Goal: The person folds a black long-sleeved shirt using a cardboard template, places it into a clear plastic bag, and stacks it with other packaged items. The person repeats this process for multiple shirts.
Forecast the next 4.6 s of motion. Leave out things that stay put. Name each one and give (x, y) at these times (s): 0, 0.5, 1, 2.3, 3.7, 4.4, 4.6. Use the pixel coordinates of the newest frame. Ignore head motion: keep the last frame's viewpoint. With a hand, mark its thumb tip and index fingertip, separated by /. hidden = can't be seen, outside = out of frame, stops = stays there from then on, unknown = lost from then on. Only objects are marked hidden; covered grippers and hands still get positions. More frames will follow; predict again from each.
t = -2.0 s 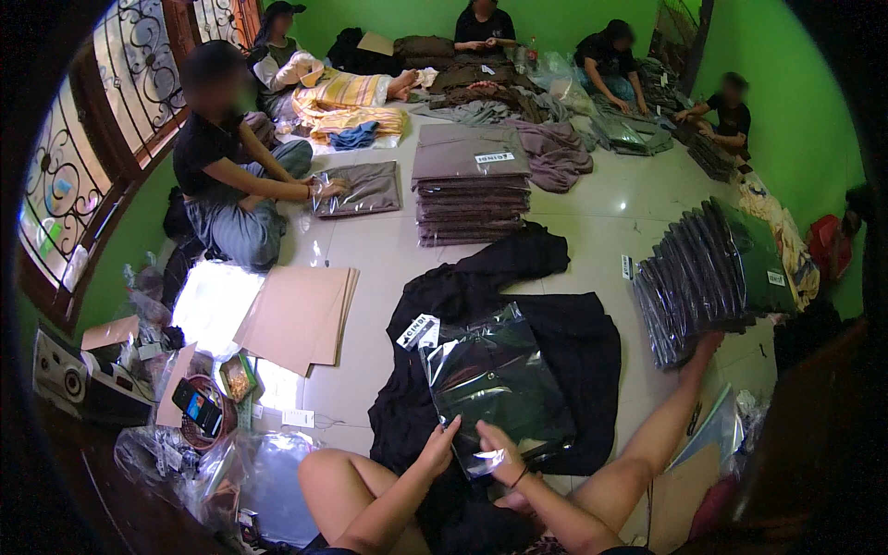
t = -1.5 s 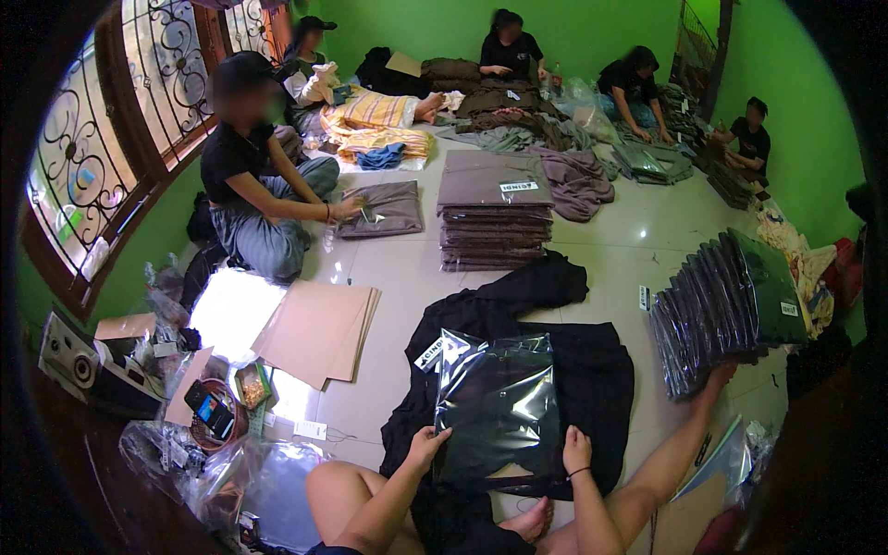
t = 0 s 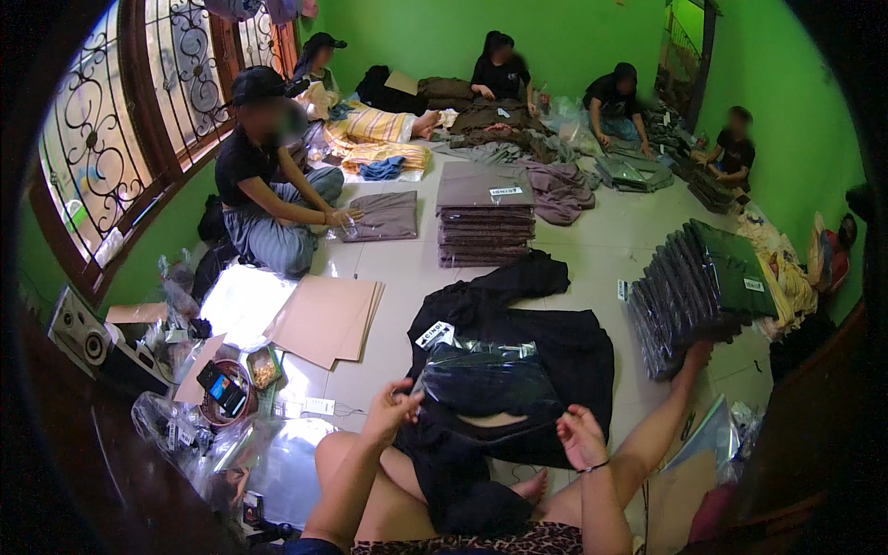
folded black shirt in clear plastic bag: (486, 386) (509, 384) (501, 347) (500, 355) stops
left hand: (421, 396)/(411, 383) (406, 284)/(415, 276) (444, 411)/(449, 399) (442, 411)/(446, 418) (432, 406)/(449, 391) (441, 381)/(434, 383) (443, 378)/(434, 382)
right hand: (568, 417)/(571, 406) (625, 307)/(623, 300) (556, 417)/(554, 416) (452, 420)/(454, 417) (558, 420)/(549, 407) (549, 388)/(552, 393) (545, 387)/(549, 392)

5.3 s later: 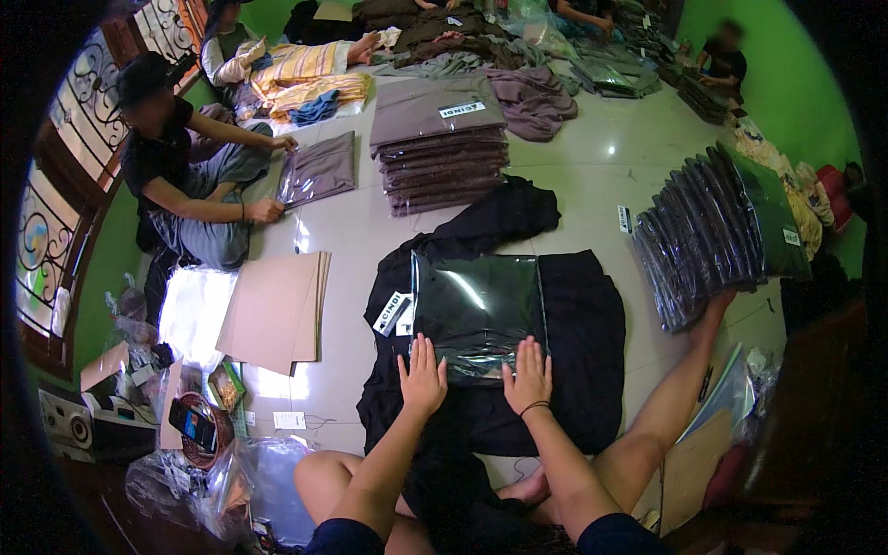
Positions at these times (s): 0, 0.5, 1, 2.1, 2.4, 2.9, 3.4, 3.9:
folded black shirt in clear plastic bag: (477, 316) (481, 333) (477, 366) (471, 378) (475, 381) (568, 452) (824, 182) (763, 196)
left hand: (443, 364)/(426, 341) (416, 368)/(407, 373) (357, 359)/(373, 356) (450, 377)/(450, 367) (427, 396)/(403, 375) (505, 474)/(513, 447) (371, 429)/(374, 423) (375, 435)/(375, 429)
right hand: (507, 366)/(526, 342) (543, 365)/(544, 379) (585, 363)/(569, 364) (483, 383)/(490, 365) (499, 433)/(501, 411) (607, 439)/(605, 436) (828, 245)/(825, 252) (778, 230)/(784, 249)

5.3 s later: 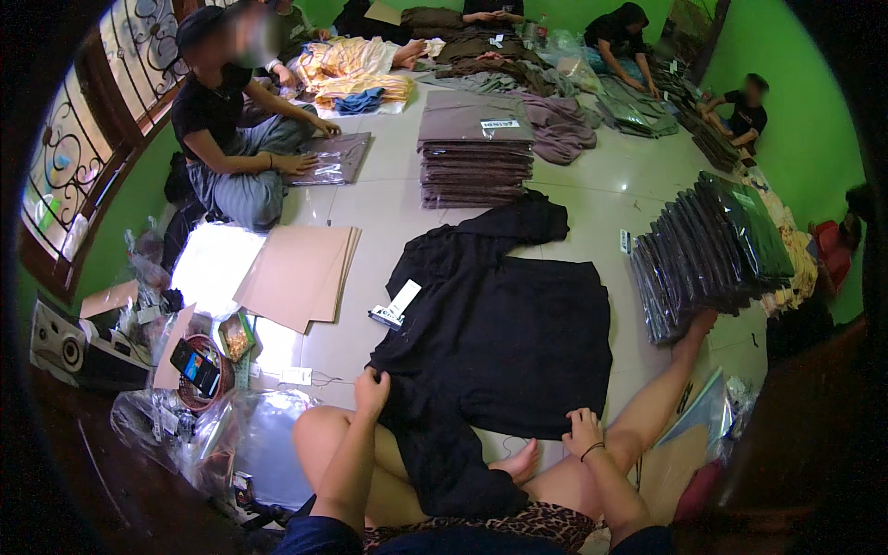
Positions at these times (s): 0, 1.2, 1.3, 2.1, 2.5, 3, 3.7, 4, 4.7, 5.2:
brown cardboard folding template: (672, 475) (672, 475) (672, 475) (672, 475) (672, 475) (672, 475) (670, 465) (623, 440) (444, 327) (458, 333)
left hand: (389, 374)/(373, 372) (417, 258)/(412, 256) (411, 252)/(407, 249) (447, 293)/(448, 270) (459, 400)/(463, 375) (450, 421)/(447, 407) (455, 419)/(449, 404) (457, 418)/(452, 404) (427, 384)/(427, 391) (456, 333)/(435, 308)
right hand: (568, 436)/(570, 419) (589, 298)/(591, 294) (591, 294)/(594, 292) (568, 310)/(582, 294) (543, 416)/(553, 418) (653, 456)/(653, 454) (615, 437)/(614, 435) (614, 436)/(613, 433) (448, 386)/(445, 366) (520, 353)/(519, 356)

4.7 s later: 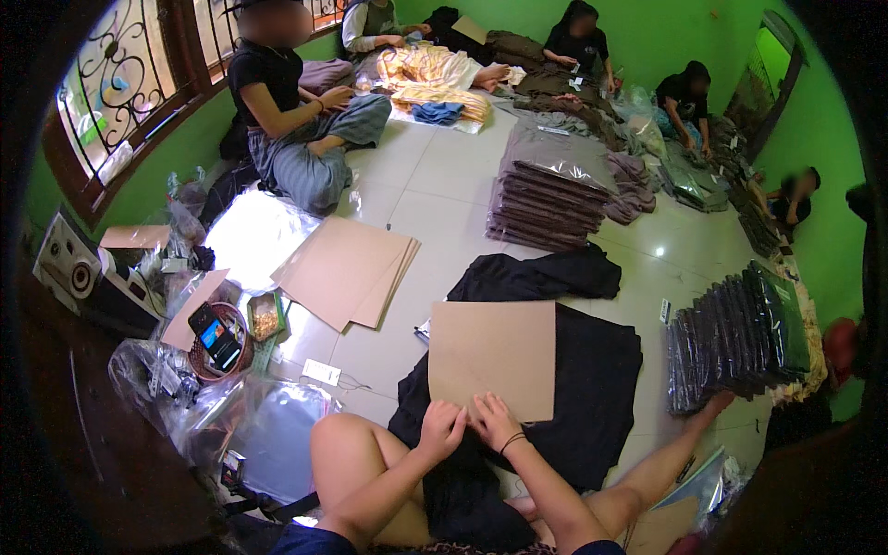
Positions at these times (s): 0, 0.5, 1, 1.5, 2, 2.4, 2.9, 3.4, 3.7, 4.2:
loose dark thread: hidden (515, 431) (515, 421) (564, 437) hidden hidden hidden hidden hidden hidden
left hand: (464, 413)/(461, 420) (496, 368)/(481, 339) (497, 364)/(480, 338) (494, 393)/(488, 357) (480, 410)/(473, 374) (472, 411)/(470, 381) (471, 402)/(468, 382) (476, 369)/(453, 345) (445, 380)/(447, 362) (427, 381)/(421, 376)
right hand: (478, 418)/(479, 397) (549, 399)/(547, 401) (533, 410)/(554, 408) (590, 459)/(587, 463) (552, 476)/(549, 468) (485, 461)/(492, 462) outside (540, 436)/(553, 413) (589, 457)/(590, 449) (603, 425)/(607, 429)

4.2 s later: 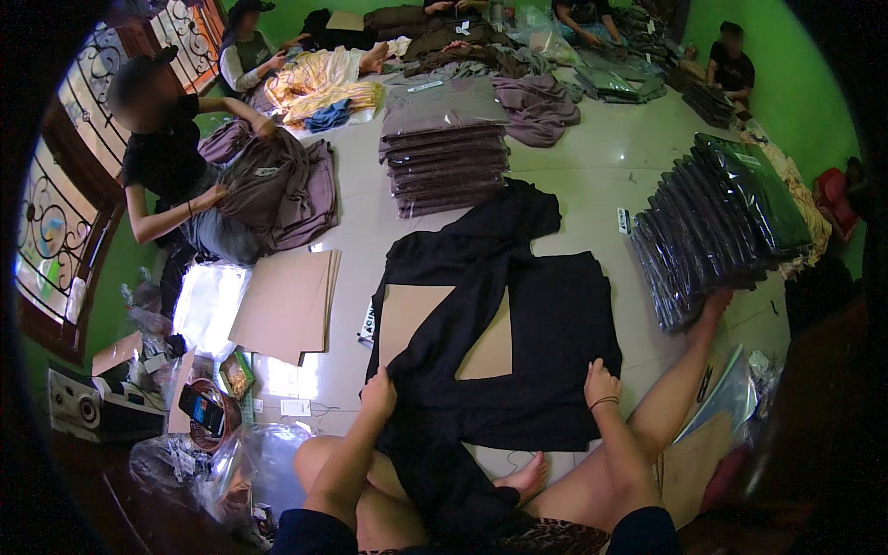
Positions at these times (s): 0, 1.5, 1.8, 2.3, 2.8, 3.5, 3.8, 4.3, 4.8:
black long-sleeved shirt: (488, 340) (490, 354) (494, 355) (493, 354) (491, 358) (497, 350) (493, 347) (488, 350) (486, 355)
left hand: (389, 382)/(383, 379) (408, 407)/(409, 389) (418, 416)/(427, 399) (404, 320)/(399, 315) (400, 294)/(398, 295) (416, 291)/(407, 284) (408, 294)/(407, 288) (428, 364)/(424, 347) (436, 343)/(425, 344)
right hand: (591, 367)/(598, 369) (619, 308)/(600, 300) (608, 379)/(616, 363) (584, 324)/(581, 311) (531, 291)/(525, 275) (535, 293)/(526, 277) (593, 301)/(583, 284) (512, 302)/(501, 282) (522, 485)/(516, 481)

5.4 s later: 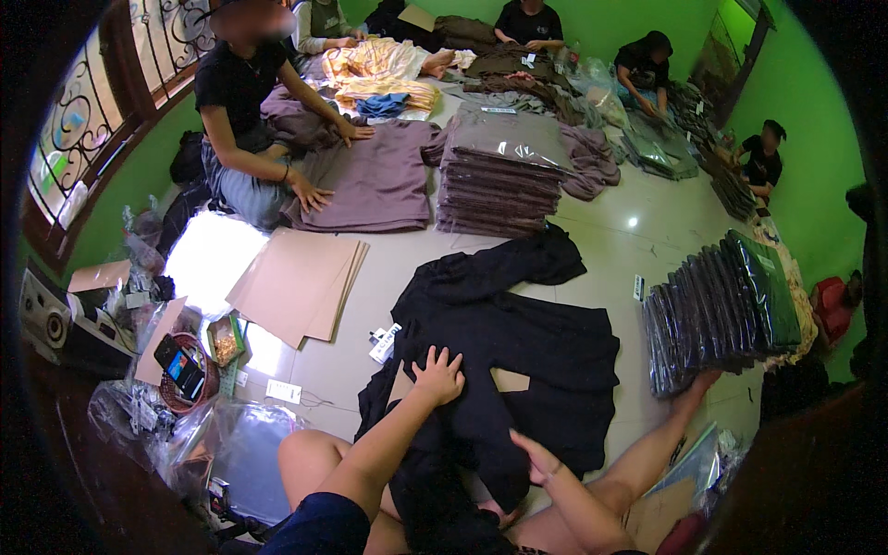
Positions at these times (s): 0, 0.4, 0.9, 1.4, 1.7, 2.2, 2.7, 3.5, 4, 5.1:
black long-sleeved shirt: (499, 382) (495, 383) (484, 382) (494, 383) (495, 382) (498, 389) (484, 396) (465, 398) (448, 431) (466, 495)
left hand: (463, 379)/(456, 355) (470, 401)/(463, 379) (445, 370)/(446, 375) (425, 393)/(406, 374) (504, 384)/(514, 359) (583, 379)/(578, 366) (465, 349)/(466, 326) (433, 444)/(424, 455) (430, 445)/(423, 454) (355, 441)/(368, 426)
right hand: (508, 436)/(494, 441) (521, 505)/(547, 506) (482, 362)/(489, 362) (477, 414)/(481, 410) (575, 395)/(579, 376) (567, 467)/(605, 451) (512, 493)/(518, 465) (464, 356)/(472, 323) (445, 446)/(428, 424) (503, 502)/(515, 496)

